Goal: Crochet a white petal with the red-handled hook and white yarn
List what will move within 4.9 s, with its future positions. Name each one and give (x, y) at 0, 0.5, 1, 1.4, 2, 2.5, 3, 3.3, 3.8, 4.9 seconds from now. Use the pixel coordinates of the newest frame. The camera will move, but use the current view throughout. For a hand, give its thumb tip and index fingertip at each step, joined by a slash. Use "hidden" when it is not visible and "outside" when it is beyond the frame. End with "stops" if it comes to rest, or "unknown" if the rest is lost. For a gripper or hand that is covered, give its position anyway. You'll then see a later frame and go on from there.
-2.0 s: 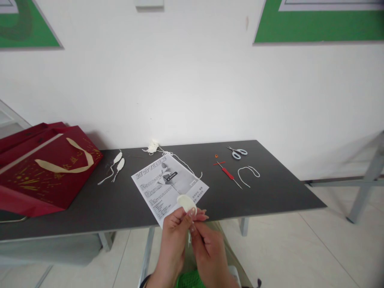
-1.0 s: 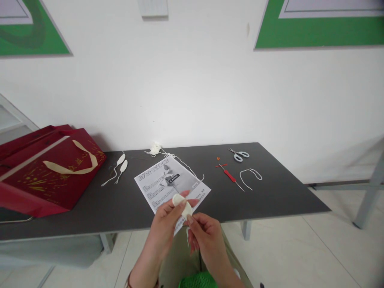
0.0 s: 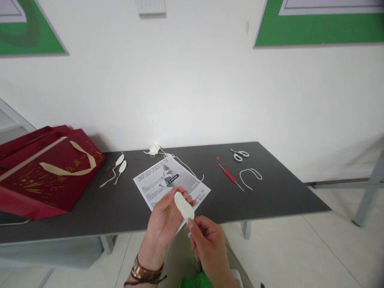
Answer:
white crocheted petal: (184, 206) (185, 207) (187, 205) (188, 204) (187, 204) (188, 206) (186, 198) (192, 198) (189, 196) (192, 226)
left hand: (176, 189)/(182, 190) (178, 189)/(179, 191) (173, 191)/(188, 189) (189, 215)/(198, 210) (193, 200)/(197, 200) (185, 190)/(195, 194) (194, 202)/(199, 203) (198, 204)/(203, 205) (196, 206)/(200, 206) (198, 220)/(207, 217)
right hand: (189, 218)/(189, 235) (189, 219)/(190, 236) (191, 218)/(191, 233) (192, 218)/(193, 234) (191, 219)/(191, 235) (191, 217)/(189, 228) (192, 215)/(189, 225) (194, 214)/(190, 224) (192, 218)/(189, 214) (210, 212)/(209, 216)

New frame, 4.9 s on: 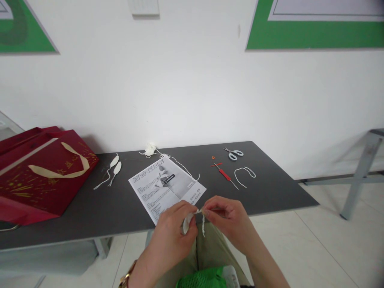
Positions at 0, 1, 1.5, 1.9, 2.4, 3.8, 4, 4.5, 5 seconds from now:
white crocheted petal: (187, 224) (181, 239) (175, 240) (181, 249) (184, 255) (173, 263) (172, 260) (172, 255) (177, 254)
left hand: (192, 218)/(201, 215) (190, 205)/(192, 203) (192, 209)/(195, 208) (199, 213)/(198, 220) (202, 218)/(199, 225) (196, 225)/(194, 239) (193, 218)/(190, 233) (185, 209)/(184, 222) (193, 222)/(193, 233)
right hand: (204, 210)/(203, 214) (199, 222)/(195, 225) (204, 221)/(202, 227) (202, 213)/(197, 207) (200, 206)/(203, 218) (199, 213)/(201, 214) (198, 207)/(201, 210) (195, 237)/(192, 247) (199, 244)/(193, 250)

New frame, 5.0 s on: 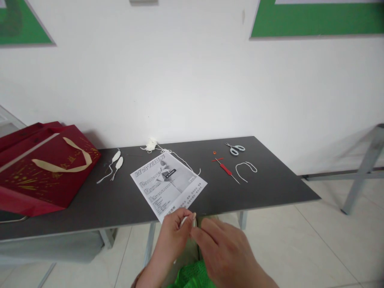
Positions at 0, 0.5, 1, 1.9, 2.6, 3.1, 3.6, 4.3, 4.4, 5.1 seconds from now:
white crocheted petal: (179, 244) (176, 233) (172, 221) (171, 259) (185, 272) (182, 255) (173, 255) (170, 259) (169, 260) (166, 254)
left hand: (194, 215)/(194, 225) (190, 223)/(192, 238) (184, 211)/(185, 221) (188, 213)/(187, 225) (199, 222)/(200, 231) (190, 212)/(191, 219) (186, 211)/(186, 220) (193, 222)/(191, 220) (194, 224)/(189, 221) (185, 213)/(176, 213)
right hand: (200, 235)/(194, 241) (194, 202)/(195, 206) (207, 215)/(201, 221) (193, 235)/(188, 246) (198, 214)/(194, 220) (189, 224)/(186, 207) (193, 235)/(188, 246) (197, 219)/(197, 224) (195, 219)/(195, 222) (185, 232)/(181, 232)

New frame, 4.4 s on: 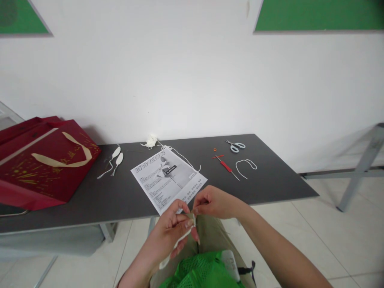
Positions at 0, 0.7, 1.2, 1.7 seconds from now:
white crocheted petal: (171, 252) (168, 246) (165, 256) (163, 257)
left hand: (196, 218)/(190, 215) (186, 207)/(177, 207) (186, 206)/(178, 209) (195, 218)/(193, 217)
right hand: (196, 213)/(196, 217) (187, 225)/(182, 226) (193, 229)/(188, 233) (192, 217)/(193, 222)

